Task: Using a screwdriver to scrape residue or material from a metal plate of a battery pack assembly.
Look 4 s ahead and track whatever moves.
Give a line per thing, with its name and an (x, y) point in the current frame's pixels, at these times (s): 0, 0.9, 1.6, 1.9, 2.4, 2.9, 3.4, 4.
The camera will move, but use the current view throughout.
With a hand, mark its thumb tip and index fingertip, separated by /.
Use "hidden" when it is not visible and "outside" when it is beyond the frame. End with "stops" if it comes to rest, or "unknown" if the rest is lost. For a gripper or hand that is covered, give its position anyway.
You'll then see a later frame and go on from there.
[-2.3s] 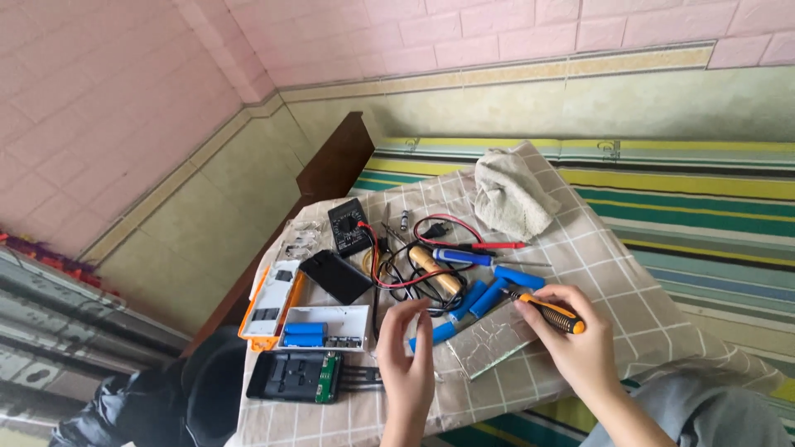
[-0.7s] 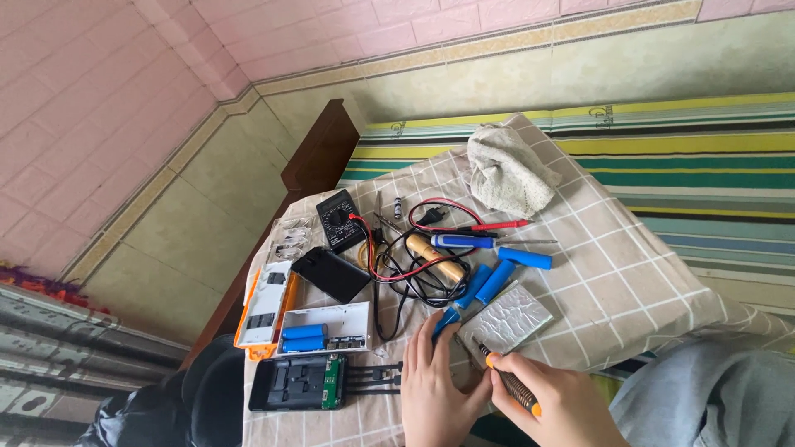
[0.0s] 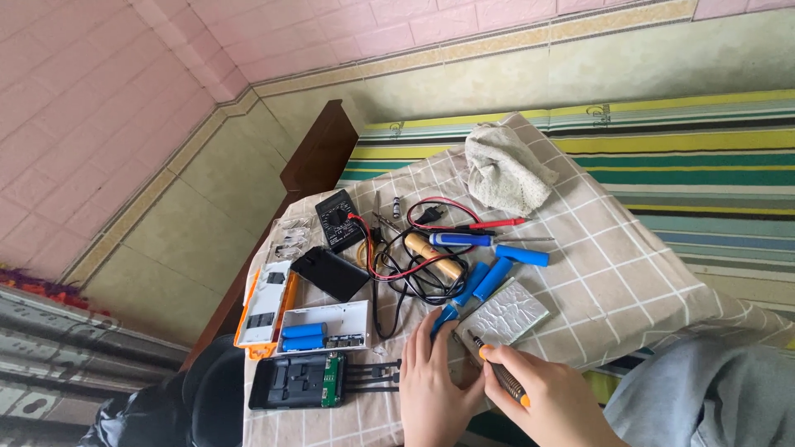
orange and black screwdriver: (503, 374) (514, 381) (542, 394) (560, 373) (555, 390) (556, 400) (551, 262) (537, 268)
left hand: (484, 361)/(453, 322) (490, 364)/(455, 325) (496, 360)/(456, 323) (497, 360)/(456, 324) (498, 360)/(456, 324) (498, 361)/(458, 323) (497, 363)/(487, 320) (524, 407)/(496, 323)
right hand: (490, 374)/(486, 358) (498, 383)/(494, 367) (524, 395)/(514, 362) (542, 384)/(533, 344) (542, 401)/(530, 354) (538, 409)/(531, 362) (541, 259)/(537, 275) (512, 275)/(525, 276)

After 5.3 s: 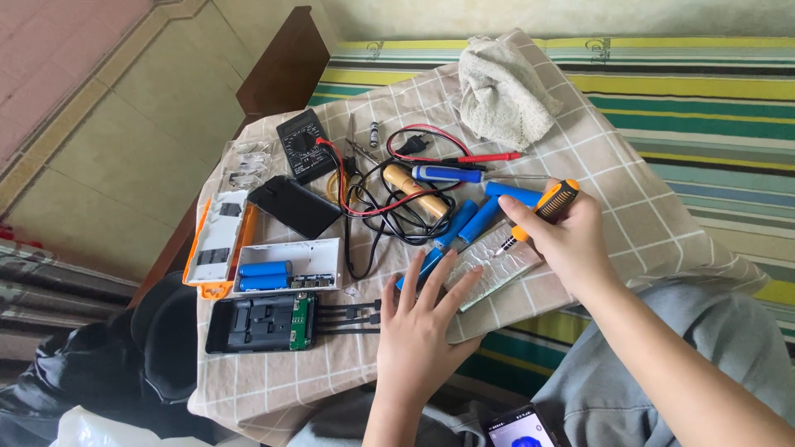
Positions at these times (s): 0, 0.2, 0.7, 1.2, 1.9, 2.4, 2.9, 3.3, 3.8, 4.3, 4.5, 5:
orange and black screwdriver: (542, 214) (540, 213) (547, 212) (548, 216) (544, 217) (544, 215) (549, 212) (547, 211) (550, 213) (555, 213) (557, 212) (562, 209)
right hand: (505, 203)/(544, 227) (504, 204)/(542, 228) (511, 203)/(525, 219) (507, 216)/(524, 224) (505, 218)/(518, 228) (510, 214)/(520, 227) (510, 212)/(522, 225) (517, 220)/(528, 223) (514, 213)/(528, 221) (521, 217)/(534, 222) (524, 215)/(538, 220) (531, 208)/(541, 214)

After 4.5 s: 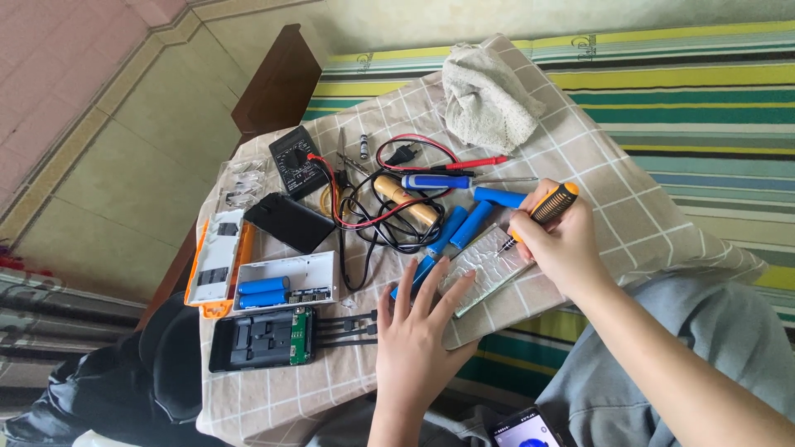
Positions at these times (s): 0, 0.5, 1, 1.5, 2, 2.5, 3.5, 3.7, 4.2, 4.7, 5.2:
right hand: (511, 219)/(525, 223) (518, 212)/(528, 216) (515, 212)/(526, 217) (515, 215)/(527, 218) (515, 214)/(531, 216) (513, 212)/(527, 215) (508, 207)/(513, 229) (511, 204)/(516, 229) (501, 210)/(517, 231) (496, 219)/(516, 244) (508, 210)/(526, 232)

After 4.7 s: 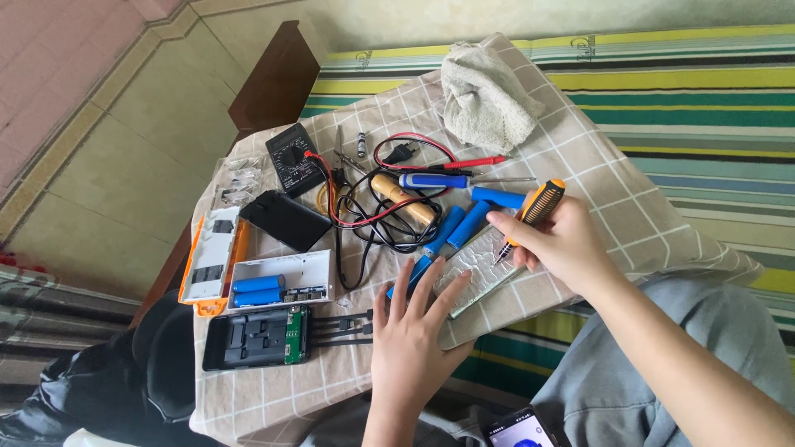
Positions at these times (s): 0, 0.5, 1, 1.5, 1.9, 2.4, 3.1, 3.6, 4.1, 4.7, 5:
right hand: (493, 219)/(512, 244) (505, 209)/(523, 232) (499, 213)/(526, 233) (499, 214)/(523, 233) (500, 213)/(526, 234) (501, 210)/(523, 234) (504, 207)/(516, 230) (503, 208)/(514, 225) (505, 208)/(517, 226) (506, 208)/(518, 229) (499, 216)/(513, 231)

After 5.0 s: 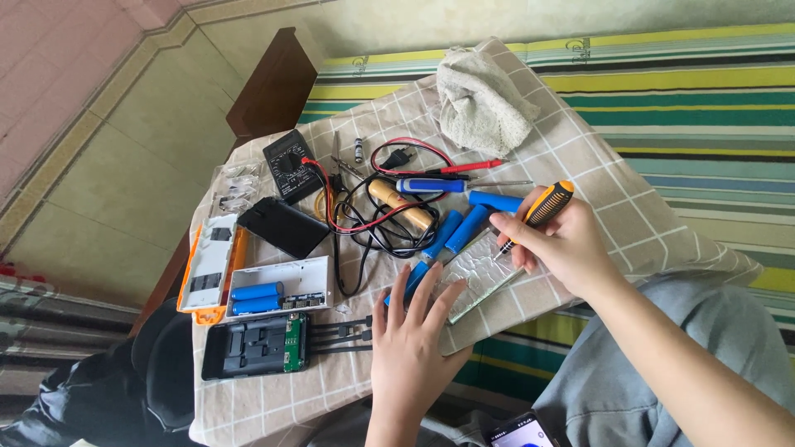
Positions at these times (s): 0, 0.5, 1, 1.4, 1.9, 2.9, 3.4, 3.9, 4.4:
right hand: (496, 221)/(510, 235) (491, 231)/(509, 235) (491, 232)/(509, 237) (490, 232)/(509, 238) (490, 229)/(508, 240) (496, 224)/(520, 238) (498, 220)/(522, 234) (498, 220)/(522, 235) (506, 217)/(525, 225)

